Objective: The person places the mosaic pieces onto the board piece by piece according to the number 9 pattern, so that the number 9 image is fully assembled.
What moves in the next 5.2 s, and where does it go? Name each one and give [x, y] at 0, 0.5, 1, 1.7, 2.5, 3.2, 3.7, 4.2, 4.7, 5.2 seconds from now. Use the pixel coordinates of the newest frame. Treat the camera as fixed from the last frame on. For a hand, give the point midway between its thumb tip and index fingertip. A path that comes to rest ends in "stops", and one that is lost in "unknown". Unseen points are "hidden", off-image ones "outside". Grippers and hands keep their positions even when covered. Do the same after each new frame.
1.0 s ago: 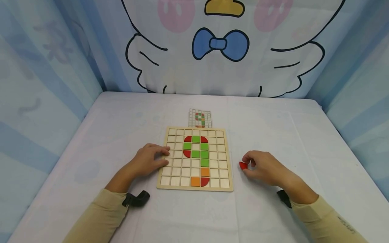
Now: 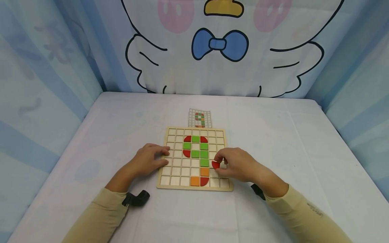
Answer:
red quarter-circle mosaic piece: [216, 165] [204, 169] [194, 171] [188, 175] [185, 178] stops
right hand: [218, 167] [206, 170] [196, 172] [191, 175] [189, 178] stops

